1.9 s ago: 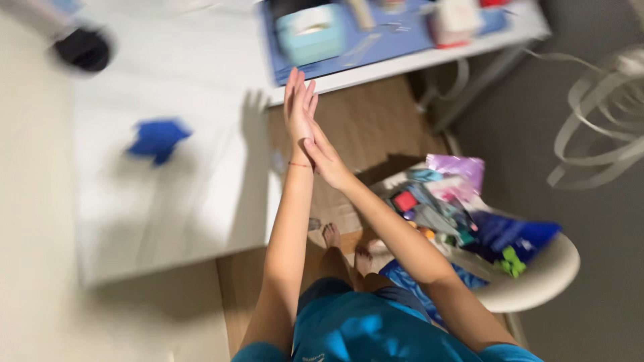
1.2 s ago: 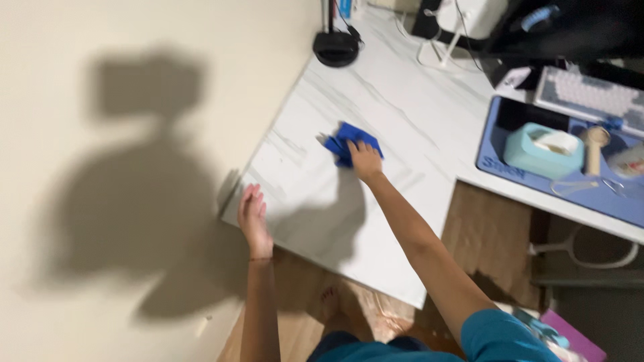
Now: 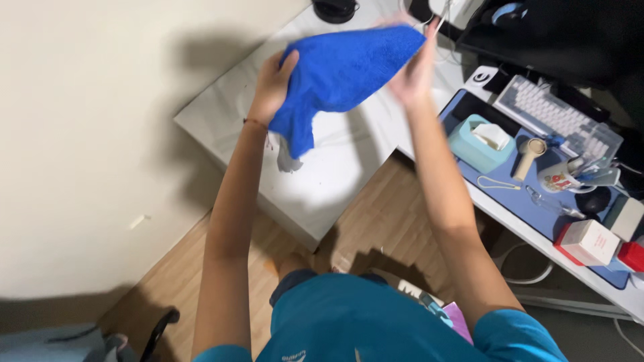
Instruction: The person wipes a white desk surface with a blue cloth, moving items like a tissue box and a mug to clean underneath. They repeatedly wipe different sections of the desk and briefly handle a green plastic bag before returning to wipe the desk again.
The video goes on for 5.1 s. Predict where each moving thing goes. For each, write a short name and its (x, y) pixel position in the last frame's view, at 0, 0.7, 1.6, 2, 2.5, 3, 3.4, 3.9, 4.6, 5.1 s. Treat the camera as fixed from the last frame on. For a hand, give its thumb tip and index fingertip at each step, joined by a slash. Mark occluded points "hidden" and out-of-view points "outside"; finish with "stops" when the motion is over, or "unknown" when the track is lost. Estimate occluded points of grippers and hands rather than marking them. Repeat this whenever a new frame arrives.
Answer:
blue cloth: (337, 75) (288, 104) (322, 77) (339, 96) (341, 166) stops
small gray cloth: (289, 159) (265, 172) (265, 172) (265, 172) (265, 172) (259, 166) (266, 157) (279, 173) (297, 161) (407, 167)
left hand: (297, 54)/(300, 64) (251, 76)/(250, 60) (277, 41)/(271, 34) (304, 111)/(298, 103) (315, 162)/(312, 155) (272, 187)/(269, 173) (236, 149)/(256, 144) (264, 166)/(274, 157) (272, 154)/(264, 154) (389, 154)/(383, 151)
right hand: (435, 30)/(395, 32) (326, 83)/(333, 55) (370, 27)/(375, 20) (385, 100)/(389, 89) (371, 158)/(375, 153) (332, 171)/(339, 157) (298, 152)/(298, 135) (305, 147)/(304, 151) (332, 159)/(334, 147) (444, 169)/(449, 170)

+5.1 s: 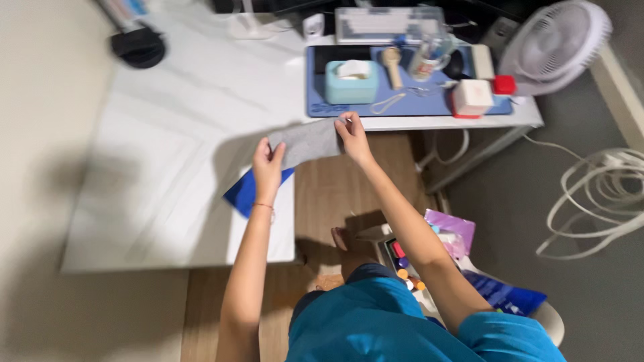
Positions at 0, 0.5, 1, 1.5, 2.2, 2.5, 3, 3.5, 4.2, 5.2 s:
blue cloth: (248, 190) (248, 190) (248, 190) (257, 187) (241, 173) (260, 147) (293, 57) (227, 116) (286, 65) (225, 70)
small gray cloth: (307, 143) (403, 103) (385, 99) (385, 99) (385, 99) (385, 99) (385, 99) (385, 99) (385, 99) hidden
left hand: (284, 146)/(277, 146) (386, 109)/(378, 96) (249, 105)/(234, 92) (201, 235)/(186, 230) (238, 168)/(228, 162) (259, 148)/(242, 135) (230, 112)/(222, 103) (223, 124)/(220, 118) (199, 139)/(198, 130) (168, 116)/(165, 108)
right hand: (336, 122)/(340, 119) (435, 92)/(442, 84) (281, 134)/(273, 125) (261, 198)/(245, 178) (248, 158)/(250, 148) (263, 140)/(260, 139) (291, 61)/(297, 39) (233, 131)/(223, 121) (282, 57)/(286, 50) (232, 56)/(230, 59)

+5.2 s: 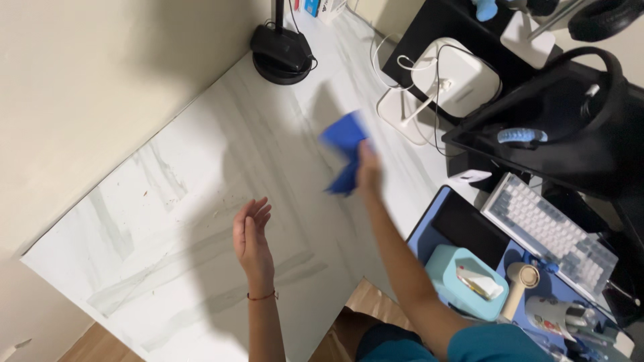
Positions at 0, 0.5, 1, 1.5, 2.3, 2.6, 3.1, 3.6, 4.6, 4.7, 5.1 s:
blue cloth: (346, 151) (314, 105) (228, 178) (282, 148) (340, 60) (319, 109) (359, 47) (317, 35) (256, 149) (292, 125) (255, 98)
left hand: (249, 219)/(253, 201) (248, 226)/(254, 210) (254, 210)/(261, 192) (271, 142)/(250, 122) (237, 155)/(236, 138) (253, 152)/(253, 134) (280, 129)/(284, 118) (255, 136)/(265, 129) (158, 269)/(160, 258) (124, 296)/(129, 289) (97, 331)/(92, 316)
right hand: (364, 143)/(359, 138) (297, 103)/(302, 85) (234, 166)/(233, 163) (289, 133)/(272, 135) (323, 70)/(321, 55) (304, 123)/(301, 105) (366, 38)/(369, 34) (312, 47)/(300, 39) (272, 140)/(272, 127) (301, 113)/(300, 103) (245, 104)/(249, 84)

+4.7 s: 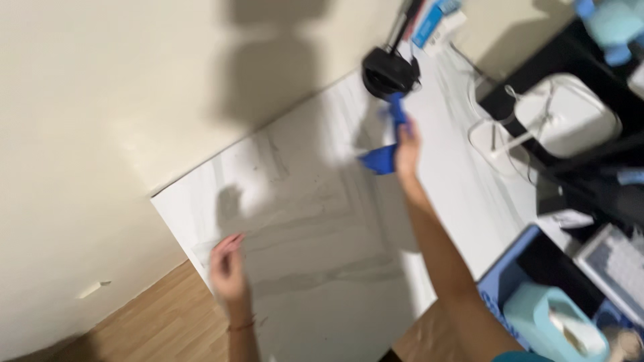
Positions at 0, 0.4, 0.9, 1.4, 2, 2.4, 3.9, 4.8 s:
blue cloth: (388, 139) (355, 111) (208, 208) (385, 151) (261, 225) (362, 194) (225, 260) (278, 229)
left hand: (234, 250)/(239, 245) (194, 279)/(189, 267) (193, 280)/(193, 262) (182, 289)/(189, 263) (181, 291)/(188, 265) (181, 294)/(192, 268) (188, 299)/(198, 274) (268, 229)/(247, 214)
right hand: (401, 129)/(400, 120) (345, 115)/(352, 99) (203, 215)/(202, 197) (390, 145)/(387, 128) (261, 227)/(260, 214) (381, 189)/(374, 181) (222, 252)/(221, 260) (288, 211)/(273, 211)

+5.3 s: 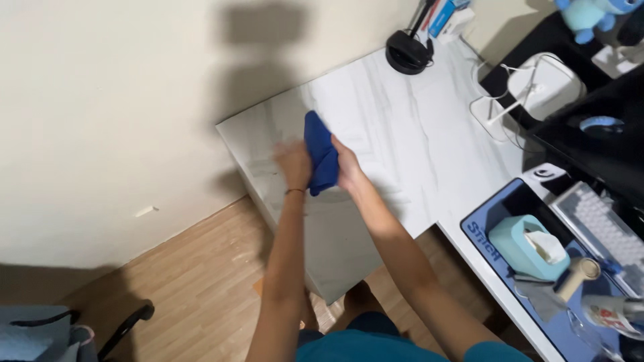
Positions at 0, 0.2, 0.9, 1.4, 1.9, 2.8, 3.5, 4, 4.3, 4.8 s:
blue cloth: (320, 154) (304, 142) (437, 130) (317, 148) (351, 109) (270, 161) (306, 145) (317, 205) (353, 184) (450, 182)
left hand: (303, 142)/(289, 132) (331, 144)/(324, 126) (253, 216)/(254, 206) (272, 251)/(275, 235) (279, 257)/(282, 242) (280, 256)/(283, 241) (279, 257)/(285, 241) (269, 246)/(276, 230) (267, 243)/(276, 231) (261, 234)/(270, 214)
right hand: (332, 136)/(313, 141) (339, 141)/(322, 140) (419, 125)/(427, 111) (314, 165)/(304, 155) (356, 105)/(354, 98) (271, 171)/(259, 168) (299, 141)/(305, 132) (303, 218)/(294, 207) (356, 181)/(366, 180) (453, 188)/(464, 184)

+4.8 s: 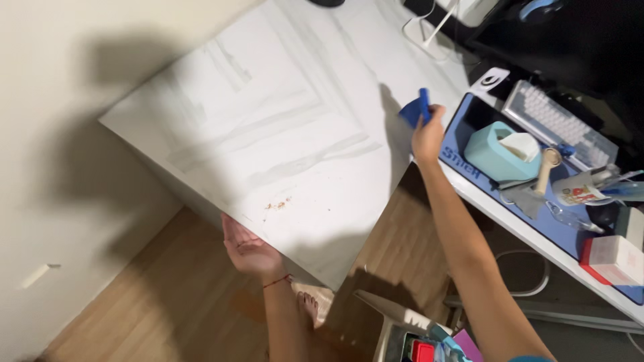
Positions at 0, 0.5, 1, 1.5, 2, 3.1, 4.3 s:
blue cloth: (417, 110) (292, 169) (328, 119) (292, 219) (397, 162) (347, 194) (329, 223)
left hand: (224, 241)/(226, 213) (230, 244)/(232, 216) (236, 254)/(239, 227) (246, 259)/(250, 234) (257, 267)/(260, 242) stops
right hand: (421, 116)/(431, 108) (273, 180)/(272, 164) (329, 121)/(328, 113) (293, 228)/(280, 236) (396, 153)/(390, 139) (352, 189)/(349, 191) (330, 250)/(338, 230)

